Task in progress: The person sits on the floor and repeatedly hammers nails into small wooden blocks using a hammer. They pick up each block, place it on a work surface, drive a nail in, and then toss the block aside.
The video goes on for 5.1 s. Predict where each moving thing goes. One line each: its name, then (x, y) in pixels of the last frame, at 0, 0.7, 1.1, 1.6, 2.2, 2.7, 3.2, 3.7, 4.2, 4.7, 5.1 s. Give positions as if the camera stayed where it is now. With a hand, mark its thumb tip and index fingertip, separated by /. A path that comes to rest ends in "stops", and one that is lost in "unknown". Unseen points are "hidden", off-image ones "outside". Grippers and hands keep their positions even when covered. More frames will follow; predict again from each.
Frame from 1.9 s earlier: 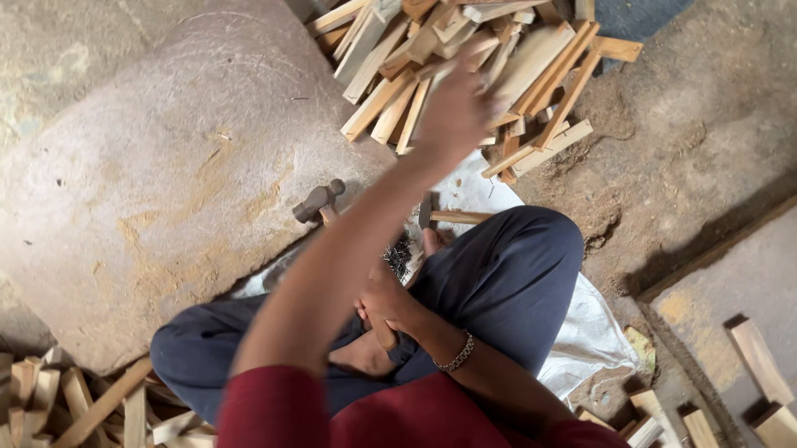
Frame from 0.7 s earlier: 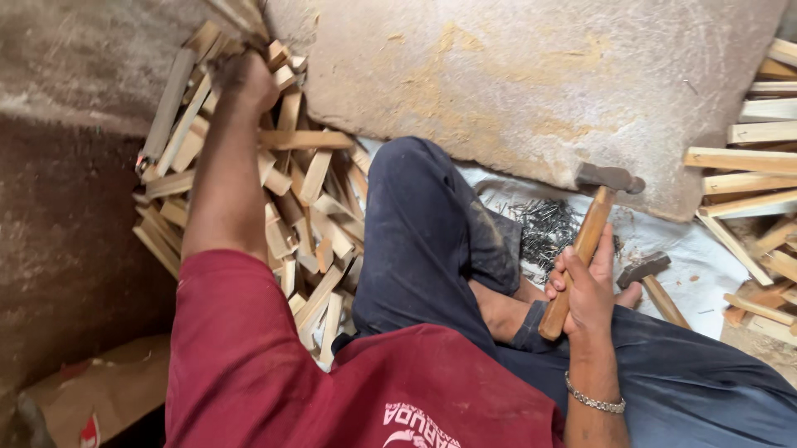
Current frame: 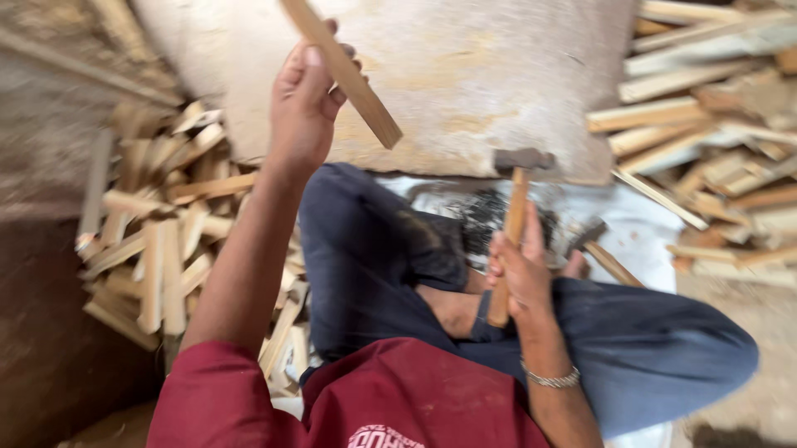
ball-peen hammer with wooden handle: (513, 224) (522, 228) (533, 217) (528, 160) (539, 227) (536, 225) (535, 227) (524, 124) (540, 126) (529, 218) (527, 225)
orange-brown wooden block: (342, 68) (437, 101) (437, 101) (437, 101) (437, 101) (437, 101) (437, 101) (437, 101) (437, 101) (431, 98) (455, 65)
small metal nail: hidden hidden hidden hidden (484, 177) (476, 94) (483, 98) (488, 103) hidden hidden hidden
left hand: (317, 59)/(336, 38) (471, 190)/(471, 191) (501, 242)/(503, 238) (506, 251)/(502, 237) (479, 181)/(480, 180) (474, 95)/(479, 87) (480, 98)/(482, 95) (490, 110)/(474, 58) (469, 105)/(462, 51) (474, 109)/(492, 70) (427, 32)/(414, 35)
right hand: (498, 236)/(530, 201) (504, 240)/(536, 209) (511, 235)/(550, 198) (508, 188)/(545, 141) (520, 237)/(554, 203) (515, 241)/(548, 208) (513, 242)/(550, 210) (501, 172)/(529, 128) (503, 162)/(536, 127) (510, 234)/(550, 191) (505, 241)/(543, 208)

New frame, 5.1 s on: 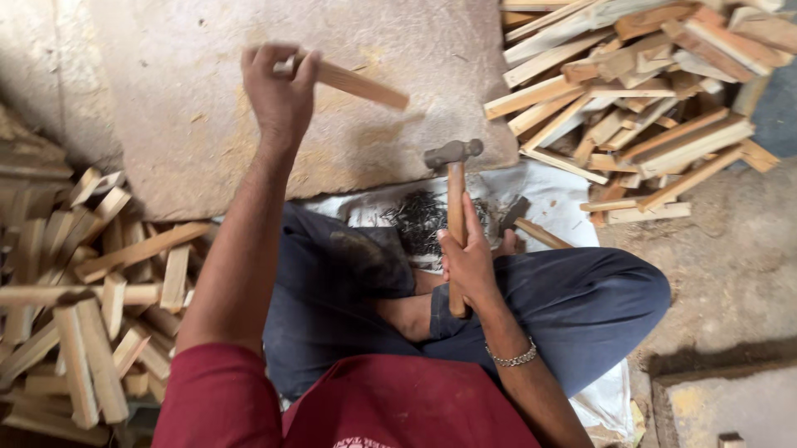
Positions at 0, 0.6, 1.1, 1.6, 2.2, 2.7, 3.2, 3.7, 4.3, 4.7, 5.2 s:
ball-peen hammer with wooden handle: (456, 214) (458, 215) (461, 212) (446, 163) (476, 225) (471, 226) (472, 226) (469, 214) (429, 171) (444, 198) (428, 165)
orange-brown wooden block: (346, 81) (347, 108) (322, 121) stops
left hand: (315, 54)/(304, 59) (352, 116)/(353, 108) (429, 243)/(426, 229) (444, 236)/(448, 226) (421, 146)/(428, 162) (438, 255)/(436, 242) (443, 248)/(436, 239) (436, 218)/(433, 215) (362, 101)/(366, 96) (363, 103)/(367, 98) (377, 109)/(364, 82)
right hand: (440, 235)/(467, 195) (440, 234)/(468, 195) (445, 235)/(472, 194) (433, 191)/(451, 142) (460, 240)/(486, 199) (455, 242)/(481, 203) (456, 242)/(482, 203) (451, 236)/(478, 193) (416, 193)/(438, 143) (429, 219)/(452, 177) (425, 184)/(441, 128)

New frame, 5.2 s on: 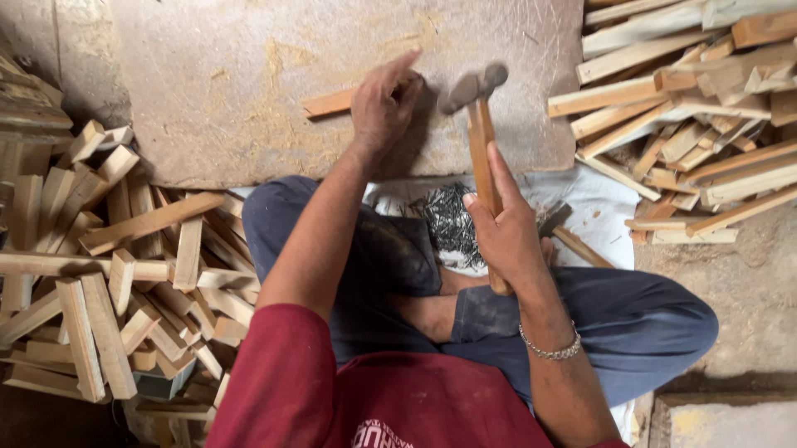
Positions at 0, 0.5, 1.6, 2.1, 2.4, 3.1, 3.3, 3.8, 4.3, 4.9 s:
ball-peen hammer with wooden handle: (483, 168) (471, 104) (453, 126) (467, 225) (458, 227) (471, 221) (480, 217) (480, 213) (477, 216) (475, 223)
orange-brown wooden block: (355, 98) (355, 98) (355, 98) (381, 95) (572, 142) hidden hidden hidden hidden hidden
pale wooden block: hidden hidden hidden hidden hidden hidden hidden hidden (77, 120) (386, 81)
left hand: (420, 83)/(412, 51) (423, 86)/(391, 32) (397, 86)/(382, 32) (353, 108)/(346, 62) (503, 154)/(513, 136) (338, 142)/(356, 136) (143, 173)/(162, 156) (102, 142)/(99, 126) (73, 129)/(79, 113) (335, 74)/(318, 43)
right hand: (474, 187)/(508, 130) (457, 159)/(484, 100) (448, 170)/(463, 120) (453, 244)/(478, 205) (445, 239)/(470, 202) (460, 233)/(487, 200) (465, 230)/(491, 190) (465, 233)/(492, 190) (464, 235)/(492, 193) (461, 237)/(488, 198)

